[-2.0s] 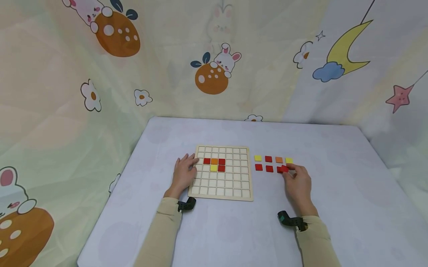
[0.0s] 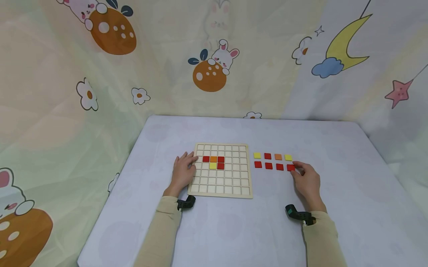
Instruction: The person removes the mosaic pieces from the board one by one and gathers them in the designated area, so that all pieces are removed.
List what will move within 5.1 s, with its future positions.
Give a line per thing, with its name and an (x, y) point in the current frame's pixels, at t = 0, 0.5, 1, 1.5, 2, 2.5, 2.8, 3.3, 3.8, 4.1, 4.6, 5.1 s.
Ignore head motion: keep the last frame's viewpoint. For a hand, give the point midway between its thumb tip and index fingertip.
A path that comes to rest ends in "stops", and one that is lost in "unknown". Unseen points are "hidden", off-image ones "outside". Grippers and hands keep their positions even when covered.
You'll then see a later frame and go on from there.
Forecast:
red square mosaic tile: (221, 166) (221, 166) (221, 166) (221, 166) (221, 166) (221, 166) (221, 166) (220, 166) (220, 166) (220, 166) (226, 166) (235, 167)
right hand: (297, 167) (298, 166) (294, 164) (269, 165) (241, 166) (228, 166) (225, 167) (223, 167) (222, 167) (222, 167) (227, 167) (236, 167)

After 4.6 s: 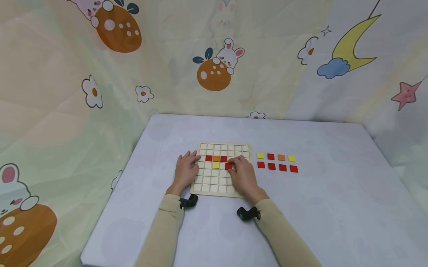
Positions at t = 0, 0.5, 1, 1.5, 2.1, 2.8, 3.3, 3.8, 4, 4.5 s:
red square mosaic tile: (229, 166) (239, 167) (248, 168) (257, 172) (261, 174) stops
right hand: (230, 167) (239, 167) (249, 169) (258, 172) (263, 174) (264, 174) stops

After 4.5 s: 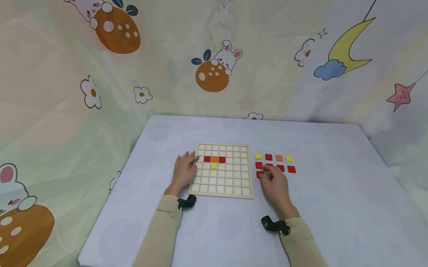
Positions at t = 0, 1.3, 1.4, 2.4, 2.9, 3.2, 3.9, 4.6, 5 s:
red square mosaic tile: (222, 159) (222, 159) (222, 159) (222, 159) (222, 160) (223, 159) (228, 161) (237, 168) (245, 171)
right hand: (262, 172) (232, 166) (230, 165) (225, 160) (223, 160) (223, 160) (229, 162) (239, 168) (246, 171)

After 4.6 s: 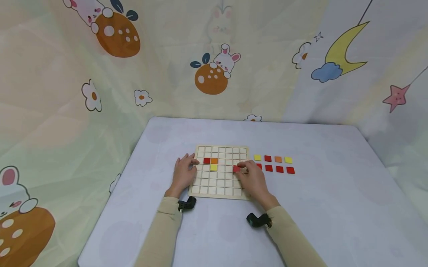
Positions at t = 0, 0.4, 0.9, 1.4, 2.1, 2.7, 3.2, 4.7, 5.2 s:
red square mosaic tile: (237, 169) (244, 172) (251, 175) (254, 177) (266, 176) (270, 176) (271, 176) hidden (270, 177)
right hand: (238, 170) (245, 173) (252, 176) (256, 177) (268, 177) (273, 177) (275, 177) (258, 173) (243, 172)

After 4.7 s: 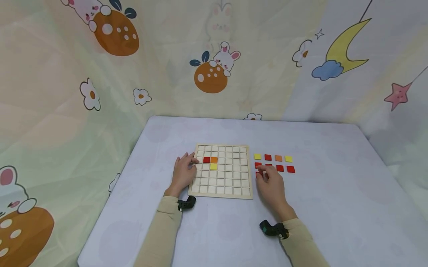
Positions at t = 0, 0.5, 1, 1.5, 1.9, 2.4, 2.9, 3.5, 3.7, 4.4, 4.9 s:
yellow square mosaic tile: (213, 167) (213, 167) (213, 167) (213, 167) (213, 167) (213, 167) (213, 166) (215, 165) (218, 167) (230, 172) (241, 176)
right hand: (258, 172) (243, 171) (227, 169) (220, 167) (215, 167) (215, 167) (214, 167) (216, 166) (219, 168) (231, 173) (242, 177)

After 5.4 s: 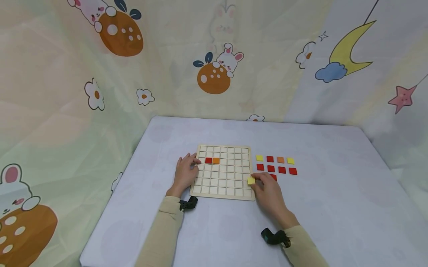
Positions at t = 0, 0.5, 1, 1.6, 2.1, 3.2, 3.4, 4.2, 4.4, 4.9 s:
yellow square mosaic tile: (251, 180) (261, 179) (268, 176) (279, 176) (283, 177) stops
right hand: (253, 182) (263, 180) (270, 178) (282, 177) (287, 178) (288, 179) (288, 179) (289, 175) (286, 174) (264, 173)

